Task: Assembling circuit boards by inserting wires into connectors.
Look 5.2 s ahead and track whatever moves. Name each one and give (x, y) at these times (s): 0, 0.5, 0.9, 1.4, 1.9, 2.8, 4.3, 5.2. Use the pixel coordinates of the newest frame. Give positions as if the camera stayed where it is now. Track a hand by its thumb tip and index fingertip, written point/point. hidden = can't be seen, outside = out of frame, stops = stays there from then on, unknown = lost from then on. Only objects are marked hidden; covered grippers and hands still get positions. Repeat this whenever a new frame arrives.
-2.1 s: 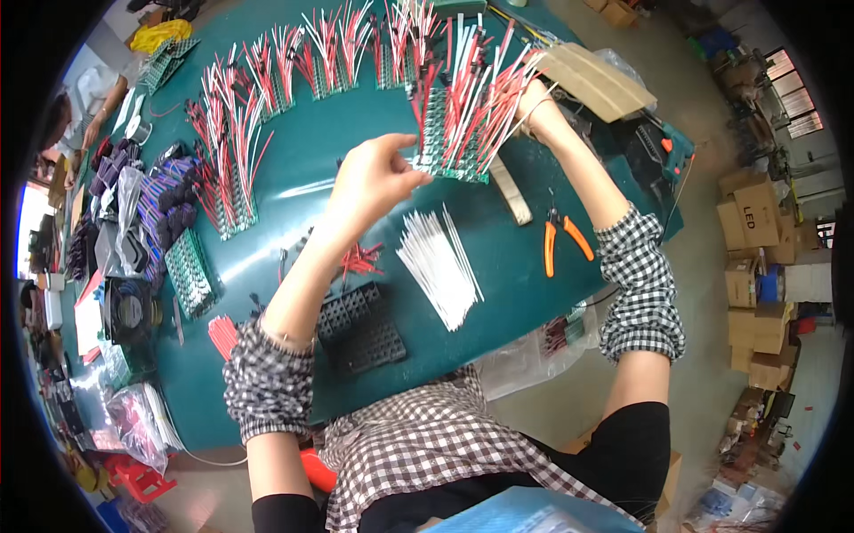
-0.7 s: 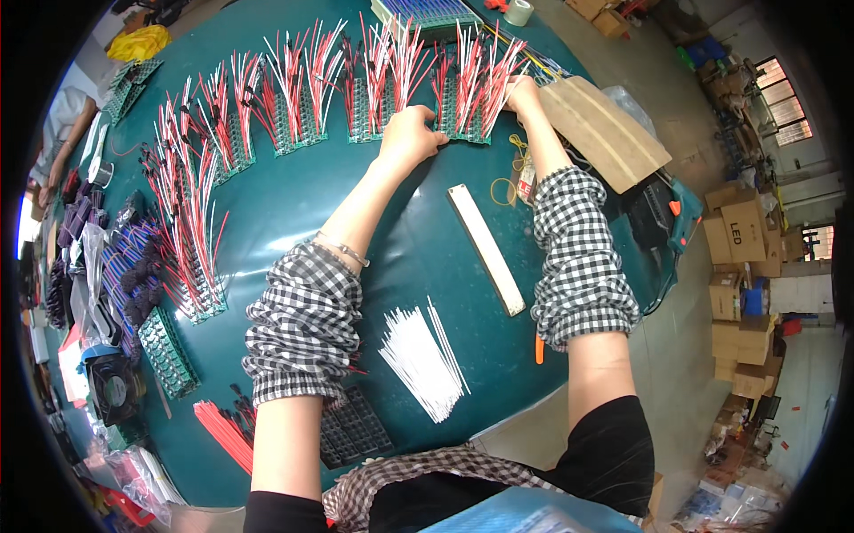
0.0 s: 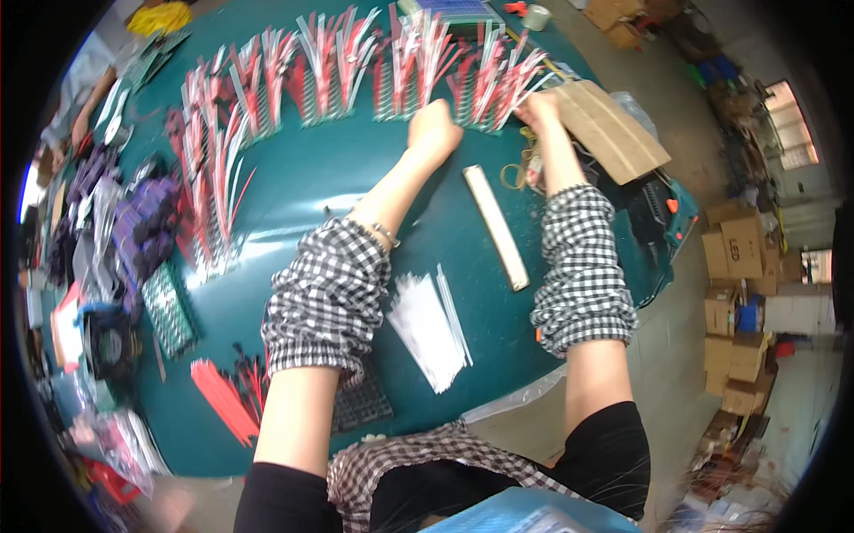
circuit board panel full of red and white wires: (486, 93) (491, 111) stops
green circuit board panel: (168, 309) (168, 309) (175, 283) (335, 388) (355, 382) (347, 387) stops
bunch of red wires: hidden hidden hidden hidden hidden (212, 388) (293, 404) (285, 338)
bunch of white wires: hidden hidden hidden hidden hidden (474, 285) (434, 339) (381, 298)
left hand: (458, 132)/(446, 111) (316, 352)/(290, 315) (202, 287)/(149, 277) (391, 419)/(317, 387) (377, 417)/(357, 391) (218, 395)/(223, 402) (287, 405)/(283, 398) (311, 361)/(307, 356)
right hand: (523, 93)/(519, 98) (488, 172)/(507, 163) (497, 193)/(518, 164) (370, 371)/(364, 331) (392, 366)/(391, 351) (468, 303)/(468, 298) (423, 346)/(421, 341) (359, 325)/(360, 317)

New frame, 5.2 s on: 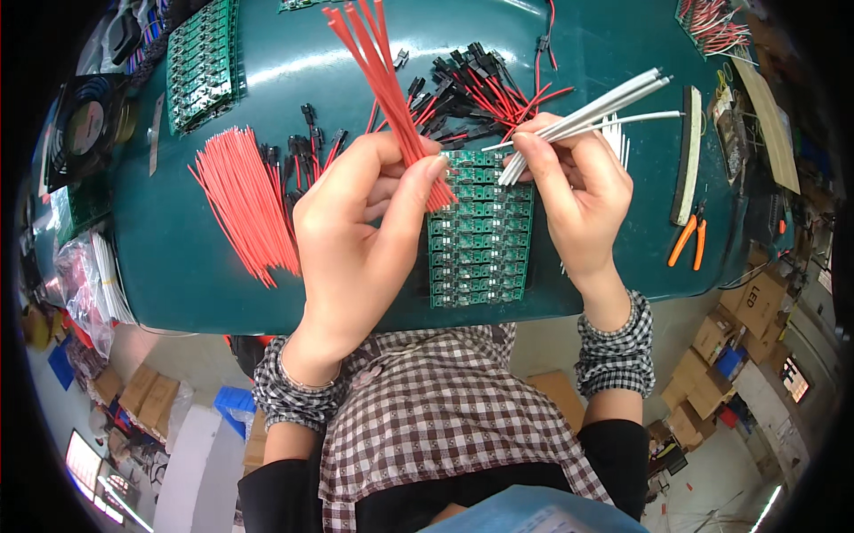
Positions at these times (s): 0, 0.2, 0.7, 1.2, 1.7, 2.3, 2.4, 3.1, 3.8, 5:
bunch of red wires: (398, 113) (407, 108) (427, 103) (424, 115) (420, 127) (423, 128) (422, 128) (437, 118) (439, 117) (438, 130)
bunch of white wires: (580, 120) (574, 117) (541, 101) (563, 133) (576, 153) (540, 124) (535, 123) (542, 122) (548, 123) (542, 130)
left hand: (432, 166)/(424, 157) (442, 162)/(432, 150) (445, 145)/(436, 135) (441, 147)/(438, 126) (440, 171)/(424, 164) (445, 173)/(432, 158) (444, 171)/(432, 156) (443, 165)/(438, 145) (443, 158)/(439, 142) (447, 178)/(439, 169)
right hand: (523, 143)/(527, 132) (520, 142)/(524, 135) (511, 142)/(523, 107) (525, 168)/(523, 136) (523, 167)/(533, 155) (514, 169)/(518, 137) (513, 165)/(518, 130) (515, 161)/(523, 128) (519, 162)/(526, 134) (514, 169)/(525, 139)

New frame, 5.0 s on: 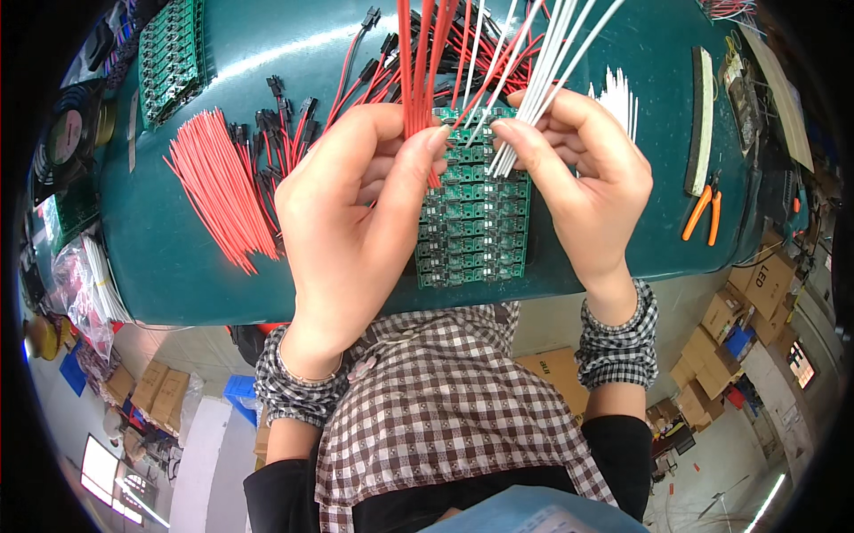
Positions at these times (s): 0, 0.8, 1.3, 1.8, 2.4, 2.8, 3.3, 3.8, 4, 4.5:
bunch of red wires: (418, 87) (459, 92) (396, 119) (417, 107) (458, 106) (388, 132) (410, 127) (454, 121) (404, 142) (401, 143)
bunch of white wires: (540, 84) (589, 113) (583, 132) (536, 101) (589, 120) (579, 138) (532, 113) (578, 134) (571, 151) (536, 135)
left hand: (432, 140)/(422, 131) (448, 142)/(441, 125) (429, 161)/(410, 162) (438, 159)/(419, 162) (456, 162)/(449, 150) (423, 177)/(408, 177) (441, 178)/(425, 177) (456, 181)/(446, 171) (436, 194)/(424, 180) (441, 198)/(421, 199)
right hand: (511, 128)/(522, 95) (513, 141)/(537, 124) (498, 150)/(521, 132) (492, 150)/(517, 123) (511, 156)/(531, 137) (489, 170)/(514, 153) (485, 165)/(509, 137) (502, 167)/(525, 147) (484, 187)/(514, 171) (472, 187)/(501, 160)

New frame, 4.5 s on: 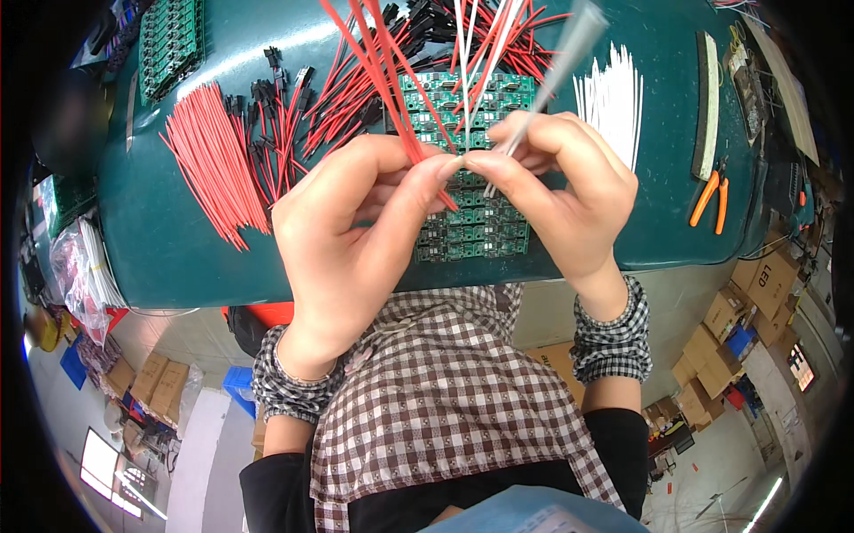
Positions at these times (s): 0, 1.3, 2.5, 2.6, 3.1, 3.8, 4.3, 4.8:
bunch of red wires: (398, 111) (386, 124) (392, 152) (395, 153) (434, 134) (380, 154) (385, 154) (401, 158)
bunch of white wires: (539, 104) (572, 138) (576, 128) (578, 128) (579, 169) (553, 197) (548, 191) (549, 170)
left hand: (439, 168)/(418, 169) (427, 182)/(414, 179) (432, 182)/(433, 166) (433, 182)/(433, 167) (454, 196)/(444, 175) (437, 198)/(427, 193) (444, 200)/(430, 200) (435, 197)/(426, 189)
right hand: (472, 157)/(502, 130) (469, 173)/(501, 156) (525, 150)/(523, 139) (535, 149)/(525, 140) (502, 187)/(507, 170) (494, 197)/(499, 182) (492, 192)/(500, 176) (488, 190)/(503, 175)

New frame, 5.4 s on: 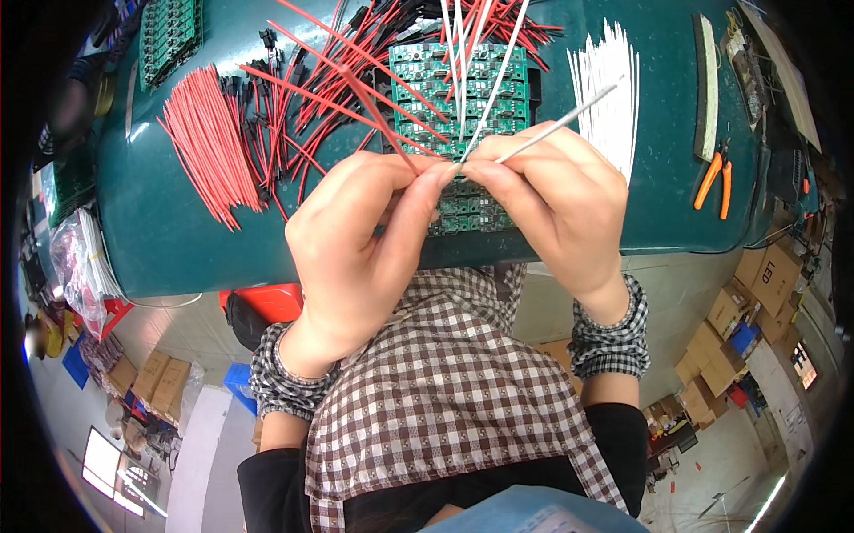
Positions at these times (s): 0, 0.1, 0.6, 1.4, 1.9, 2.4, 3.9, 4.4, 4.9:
bunch of red wires: (384, 128) (402, 129) hidden hidden hidden hidden hidden hidden hidden
bunch of white wires: (547, 132) (523, 112) hidden hidden hidden hidden hidden hidden hidden
red and black wire with plug: hidden hidden hidden (342, 10) (249, 35) (329, 130) (356, 54) (369, 11) (356, 16)
red and black wire with plug: hidden hidden hidden outside (730, 38) (514, 171) (603, 112) (601, 85) (601, 130)
left hand: (438, 182)/(419, 183) (447, 185)/(428, 186) (436, 170)/(383, 107) (329, 39)/(312, 28) (250, 32)/(257, 26) (375, 147)/(370, 118) (373, 67)/(368, 61) (376, 69)/(353, 68) (507, 185)/(517, 151)
right hand: (471, 171)/(491, 157) (470, 169)/(492, 157) (518, 130)/(523, 122) outside (736, 19)/outside (454, 188)/(450, 162) (554, 108)/(540, 107) (593, 87)/(572, 59) (578, 148)/(562, 128)

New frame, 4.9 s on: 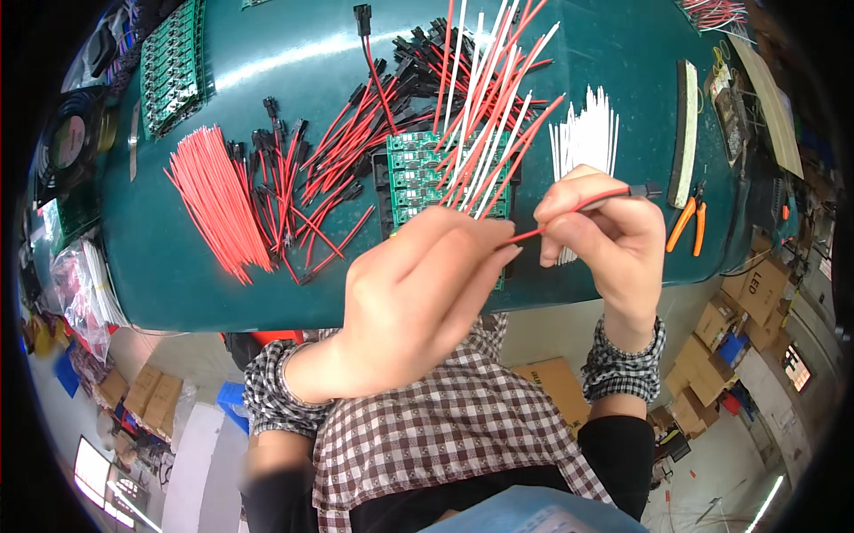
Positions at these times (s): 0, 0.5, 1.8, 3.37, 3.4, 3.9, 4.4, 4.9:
red and black wire with plug: (576, 209) (624, 178) (537, 87) (495, 92) (489, 89) (487, 84) (489, 85) (468, 87)
left hand: (493, 255)/(502, 231) (450, 241)/(457, 217) (321, 105)/(307, 96) (380, 177)/(376, 147) (380, 177)/(375, 147) (380, 174)/(373, 148) (378, 173)/(368, 149) (371, 167)/(359, 144)
right hand: (555, 226)/(542, 208) (588, 187)/(580, 175) (494, 119)/(505, 115) (474, 130)/(497, 122) (474, 131)/(495, 126) (476, 118)/(486, 114) (475, 119)/(498, 121) (468, 116)/(486, 124)

